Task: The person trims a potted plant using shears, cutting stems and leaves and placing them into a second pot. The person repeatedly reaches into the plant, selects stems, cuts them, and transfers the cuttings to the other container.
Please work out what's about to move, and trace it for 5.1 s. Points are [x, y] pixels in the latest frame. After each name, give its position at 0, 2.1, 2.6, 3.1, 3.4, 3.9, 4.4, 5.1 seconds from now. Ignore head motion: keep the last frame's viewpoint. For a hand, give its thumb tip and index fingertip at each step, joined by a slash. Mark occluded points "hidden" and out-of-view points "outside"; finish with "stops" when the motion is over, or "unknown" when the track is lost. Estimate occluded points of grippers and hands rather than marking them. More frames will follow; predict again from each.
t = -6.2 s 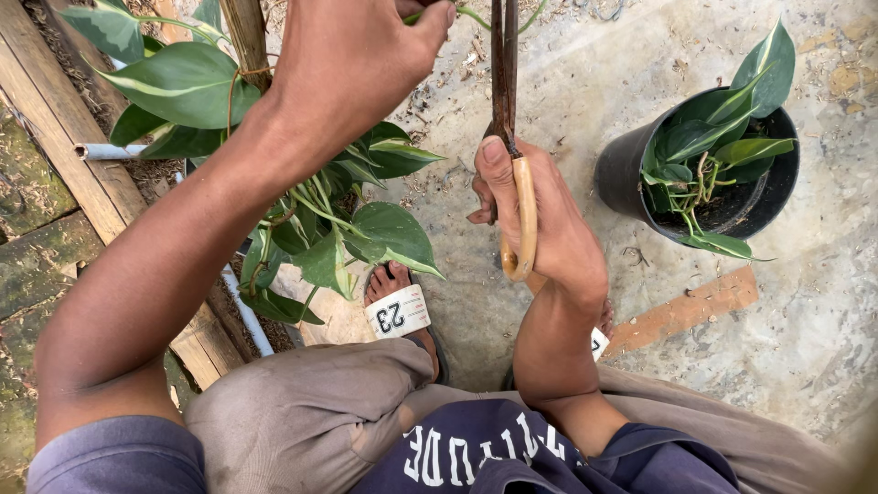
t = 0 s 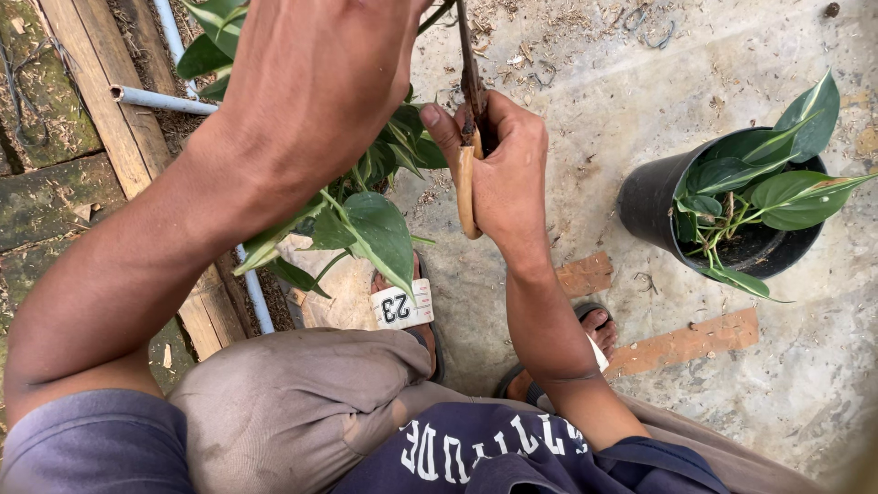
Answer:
rusty shears with tan handle: [472, 117] [470, 119] [472, 115] [483, 139] [537, 119] [560, 88] [619, 116] [645, 195]
variegated plant vine: hidden hidden hidden hidden [452, 118] [433, 97] [437, 103] [468, 102]
right hand: [422, 112]/[459, 144] [427, 106]/[456, 150] [429, 103]/[457, 145] [443, 129]/[459, 157] [488, 118]/[480, 130] [466, 101]/[505, 95] [542, 85]/[562, 101] [534, 128]/[548, 119]

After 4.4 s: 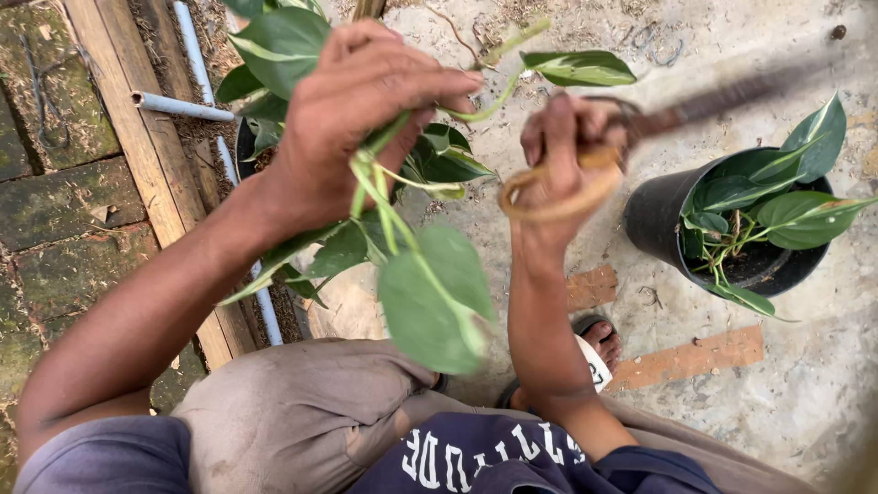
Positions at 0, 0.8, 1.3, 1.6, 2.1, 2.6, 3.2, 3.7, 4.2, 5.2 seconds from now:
rusty shears with tan handle: [624, 130] [650, 212] [561, 208] [459, 194] [434, 215] [450, 200] [445, 193] [444, 193] stops
variegated plant vine: [439, 117] [472, 115] [505, 76] [482, 92] [469, 100] [470, 98] [463, 110] [462, 107] [449, 104] [448, 101]
left hand: [442, 108]/[474, 86] [420, 100]/[435, 101] [461, 92]/[453, 78] [427, 101]/[440, 75] [411, 106]/[410, 99] [416, 127]/[414, 121] [404, 117]/[398, 112] [408, 107]/[403, 103] [354, 98]/[391, 72] [435, 57]/[433, 124]
right hand: [547, 98]/[567, 115] [538, 141]/[552, 133] [492, 174]/[505, 180] [425, 221]/[441, 221] [407, 227]/[421, 245] [418, 207]/[437, 230] [421, 212]/[443, 227] [420, 214]/[447, 230] [421, 204]/[446, 223] [404, 222]/[445, 221]

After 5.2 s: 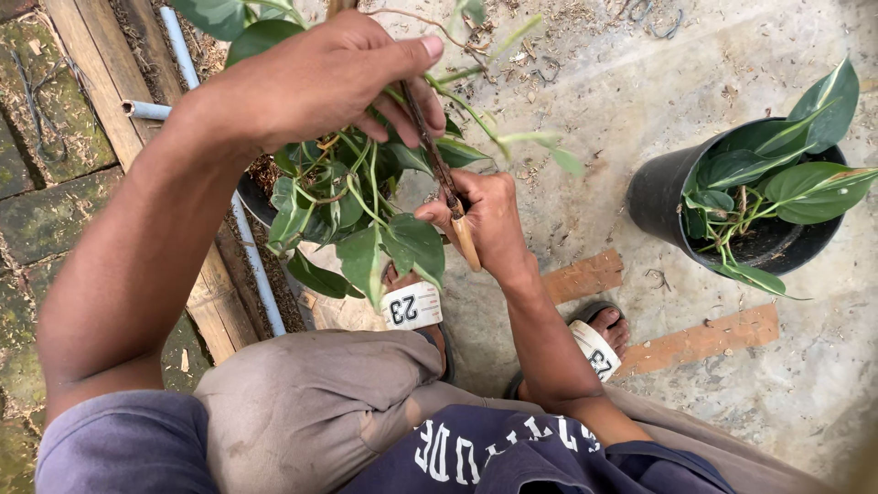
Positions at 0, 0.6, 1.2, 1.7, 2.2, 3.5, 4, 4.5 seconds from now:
rusty shears with tan handle: [442, 178] [543, 163] [604, 130] [487, 55] [581, 16] [407, 190] [311, 141] [375, 171]
variegated plant vine: [446, 89] [400, 88] [340, 69] [357, 71] hidden [298, 102] [279, 98] [255, 93]
left hand: [430, 45]/[432, 113] [402, 26]/[371, 56] outside/[283, 56] [306, 1]/[277, 80] unknown
right hand: [409, 213]/[450, 210] [496, 178]/[494, 188] [521, 130]/[518, 157] [396, 19]/[422, 37] outside [442, 190]/[504, 217] [337, 74]/[408, 165] [375, 202]/[439, 198]

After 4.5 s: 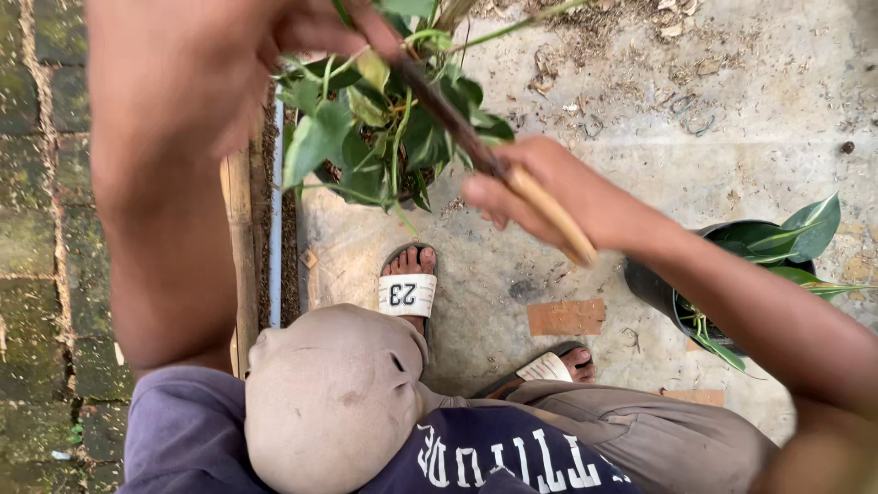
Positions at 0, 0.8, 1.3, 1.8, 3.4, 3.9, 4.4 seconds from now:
rusty shears with tan handle: [494, 165] [743, 287] [808, 315] [860, 380] [551, 217] stops
leafy stem cutting: hidden [785, 221] [834, 281] [763, 230] stops
variegated plant vine: [391, 69] [397, 118] [397, 118] [397, 118] hidden hidden [369, 105]
left hand: [320, 7]/[328, 12] [640, 254]/[717, 190] [283, 91]/[277, 34] [304, 153]/[298, 106] unknown
right hand: [458, 193]/[501, 210] [655, 251]/[677, 260] [762, 303]/[773, 322] [816, 355]/[824, 350] unknown

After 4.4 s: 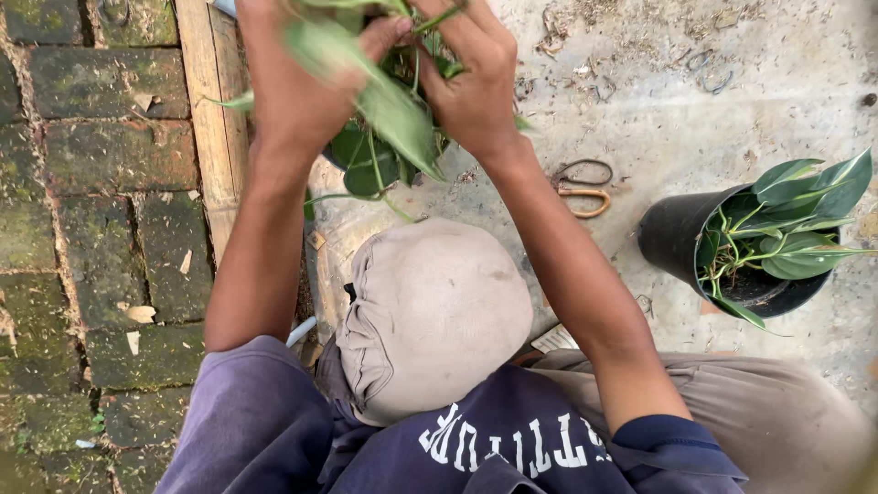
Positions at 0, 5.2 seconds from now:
variegated plant vine: [398, 69] [602, 87]
right hand: [418, 41]/[417, 8] [619, 79]/[605, 76]

